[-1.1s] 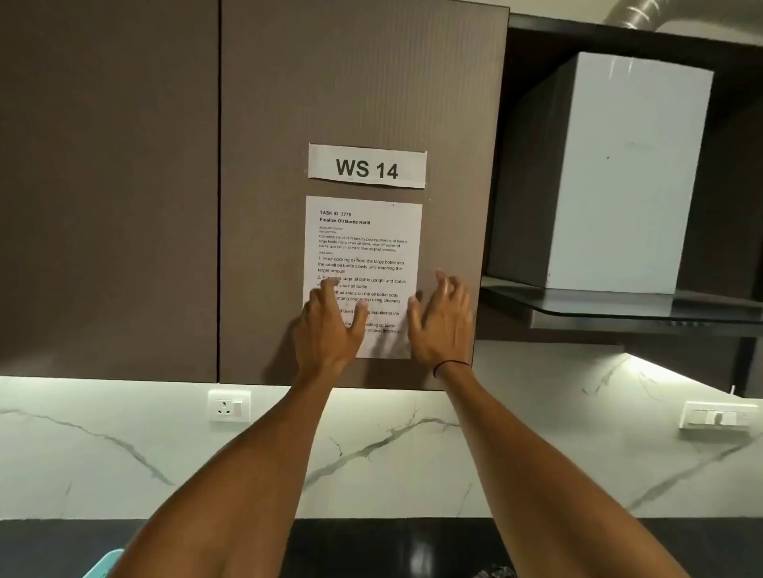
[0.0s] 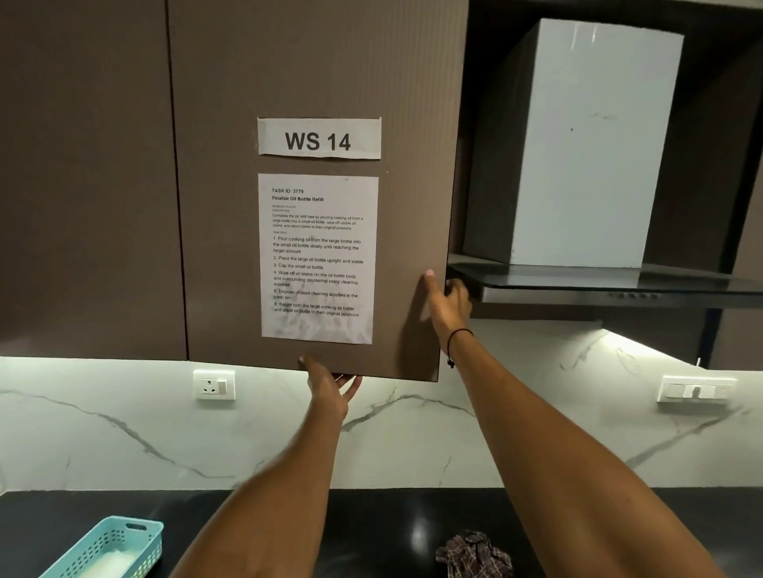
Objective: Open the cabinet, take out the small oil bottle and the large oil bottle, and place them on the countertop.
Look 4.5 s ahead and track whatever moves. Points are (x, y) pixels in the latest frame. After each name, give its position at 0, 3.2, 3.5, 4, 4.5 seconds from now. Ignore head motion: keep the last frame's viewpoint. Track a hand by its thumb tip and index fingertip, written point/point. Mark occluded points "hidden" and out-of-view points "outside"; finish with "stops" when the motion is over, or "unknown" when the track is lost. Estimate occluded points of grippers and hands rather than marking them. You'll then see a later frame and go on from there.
brown cabinet door with paper signs: (316, 179) (68, 225) stops
left hand: (305, 354)/(336, 354) (249, 327)/(268, 327) (279, 345)/(298, 351) (306, 374)/(319, 378) (305, 375)/(318, 382)
right hand: (429, 271)/(451, 279) (257, 265)/(267, 260) (355, 289)/(378, 285) (344, 302)/(379, 294) (348, 291)/(375, 282)

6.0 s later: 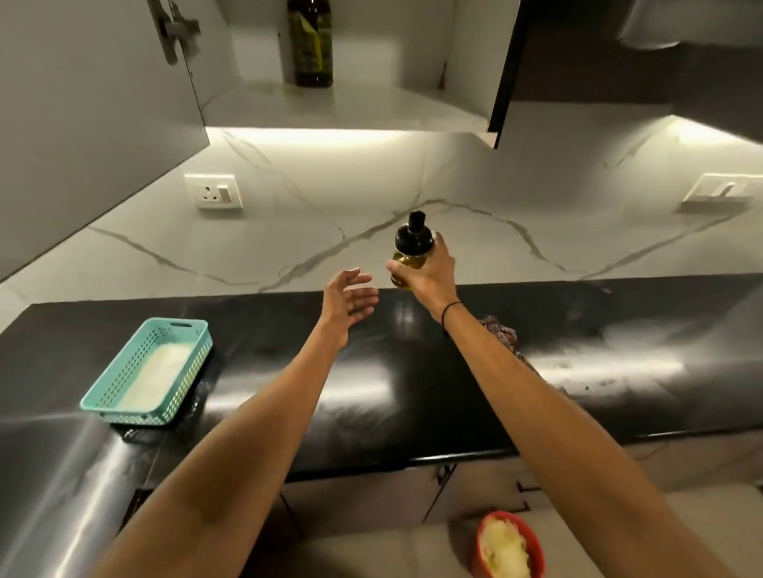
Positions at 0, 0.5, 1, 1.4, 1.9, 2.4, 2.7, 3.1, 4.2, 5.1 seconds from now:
small glass oil bottle: (410, 261) (410, 347) (400, 363) (399, 366) hidden hidden hidden hidden hidden (398, 363)
large plastic oil bottle with yellow-green label: (310, 30) (310, 30) (310, 30) (310, 30) (310, 30) (310, 30) (310, 30) (308, 6) outside (333, 323)
red bottle cap: outside outside outside outside outside outside outside outside outside (328, 275)
black bottle lid with nozzle: (414, 234) (412, 334) (400, 352) (399, 350) hidden hidden hidden hidden hidden (400, 352)
left hand: (358, 276)/(374, 284) (350, 357)/(362, 364) (350, 372)/(358, 380) (345, 365)/(354, 370) (345, 286)/(355, 287) (294, 113)/(307, 109) (298, 87)/(290, 74) (305, 78)/(292, 65) (291, 92)/(286, 81) (317, 343)/(339, 345)
right hand: (386, 264)/(414, 244) (394, 354)/(413, 341) (385, 369)/(404, 356) (383, 372)/(419, 357) (390, 294)/(395, 299) (330, 55)/(350, 46) (295, 43)/(337, 29) (291, 12)/(333, 6) (302, 20)/outside (313, 341)/(340, 314)

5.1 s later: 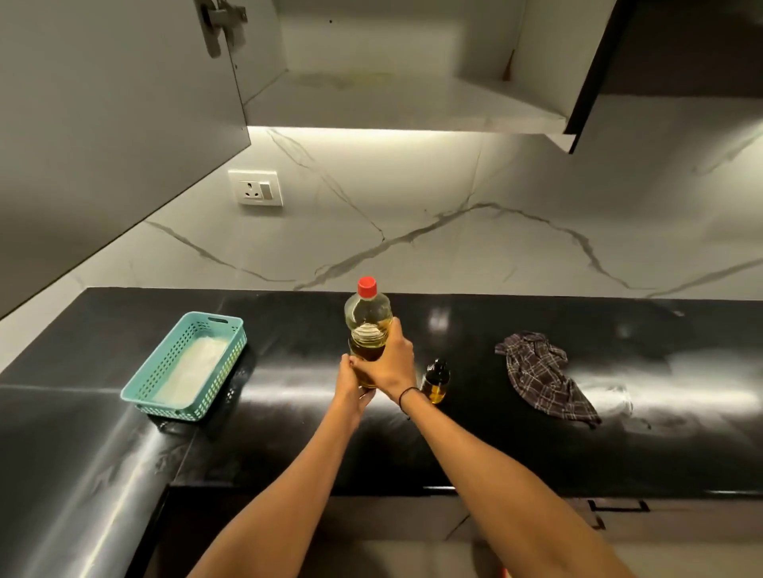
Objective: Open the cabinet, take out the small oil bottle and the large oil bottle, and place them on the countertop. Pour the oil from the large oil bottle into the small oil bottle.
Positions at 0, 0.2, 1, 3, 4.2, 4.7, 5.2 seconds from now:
brown cabinet door with paper signs: (105, 110) (105, 110) (105, 110) outside outside outside (415, 24)
large plastic oil bottle with yellow-green label: (368, 334) (371, 349) (382, 353) (394, 357) stops
red bottle cap: (367, 285) (366, 315) (383, 325) stops
left hand: (351, 356)/(374, 359) (348, 354)/(372, 360) (365, 344)/(381, 351) (398, 198)/(312, 164) (455, 154)/(364, 145) (416, 192)/(355, 156) (371, 340)/(366, 316)
right hand: (347, 357)/(377, 329) (356, 373)/(381, 351) (366, 379)/(390, 353) (561, 134)/(570, 135) (618, 52)/(603, 57) (591, 88)/(580, 97) (375, 290)/(392, 281)

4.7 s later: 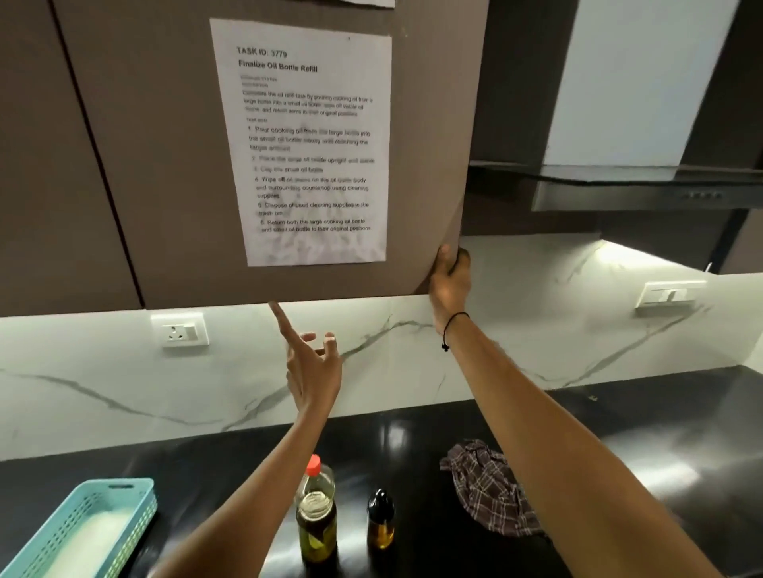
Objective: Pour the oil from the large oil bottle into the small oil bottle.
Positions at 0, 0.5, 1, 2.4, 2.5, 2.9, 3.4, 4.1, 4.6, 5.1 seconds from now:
brown cabinet door with paper signs: (286, 137) (310, 211) stops
large plastic oil bottle with yellow-green label: (316, 515) (316, 515) (329, 511) (302, 499) (301, 498) (284, 500) (274, 502) (275, 509) stops
red bottle cap: (314, 462) (314, 462) hidden (343, 456) (342, 473) (323, 481) stops
left hand: (328, 330)/(268, 307) (299, 484)/(294, 456) (335, 490)/(314, 467) (331, 502)/(319, 470) (325, 503)/(316, 466) (304, 502)/(300, 462) (286, 526)/(263, 462) (399, 569)/(364, 523) (389, 529)/(379, 516) (394, 532)/(380, 512)
right hand: (448, 246)/(445, 250) (300, 427)/(318, 413) (312, 467)/(322, 462) (335, 452)/(334, 445) (335, 464)/(336, 459) (333, 450)/(333, 438) (386, 469)/(381, 461) (365, 530)/(383, 494) (366, 518)/(379, 496) (371, 525)/(376, 497)

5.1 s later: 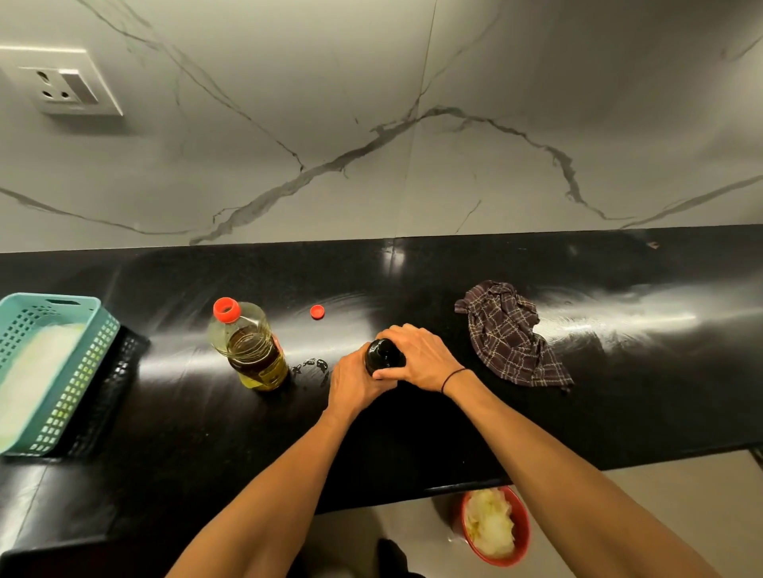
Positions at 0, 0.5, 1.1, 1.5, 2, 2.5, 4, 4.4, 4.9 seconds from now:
small glass oil bottle: (380, 367) (382, 371) (383, 369) (386, 368) (380, 369) (321, 398) (314, 397) (313, 399) (313, 405)
black bottle lid with nozzle: (383, 354) (389, 359) (391, 359) (392, 342) (392, 324) (385, 329) (373, 320) stops
left hand: (398, 378)/(382, 355) (411, 386)/(381, 352) (397, 391)/(388, 356) (392, 391)/(388, 362) (399, 387)/(387, 354) (348, 416)/(331, 376) (343, 414)/(323, 372) (341, 415)/(320, 372) (341, 423)/(320, 380)
right hand: (371, 373)/(379, 341) (389, 382)/(375, 345) (404, 379)/(373, 354) (399, 366)/(377, 335) (379, 338)/(396, 308) (373, 347)/(399, 304) (374, 317)/(381, 310) (384, 320)/(383, 317) (387, 322)/(380, 307)

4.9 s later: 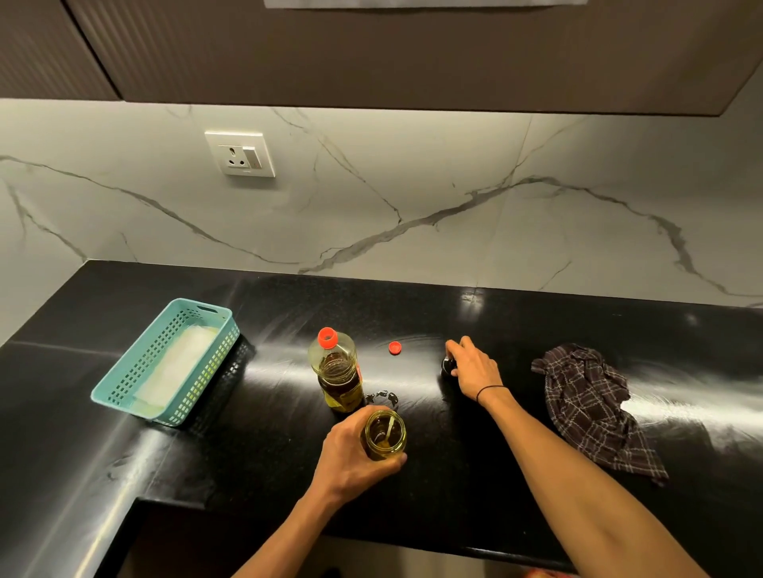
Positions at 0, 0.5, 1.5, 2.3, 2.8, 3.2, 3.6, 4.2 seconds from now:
small glass oil bottle: (384, 435) (375, 431) (314, 422) (269, 376) (314, 348) (335, 341) (352, 340) (362, 338)
large plastic oil bottle with yellow-green label: (339, 373) (339, 373) (334, 366) (375, 366) (414, 340) (453, 329) (476, 320) (485, 307)
left hand: (407, 457)/(392, 413) (399, 452)/(387, 409) (342, 442)/(327, 403) (297, 403)/(282, 361) (337, 372)/(327, 334) (358, 364)/(346, 327) (374, 362)/(362, 325) (384, 359)/(371, 321)
right hand: (459, 370)/(454, 354) (458, 371)/(453, 357) (308, 388)/(335, 352) (344, 369)/(366, 343) (363, 361)/(403, 311) (407, 345)/(427, 307) (422, 339)/(442, 295) (432, 330)/(446, 283)

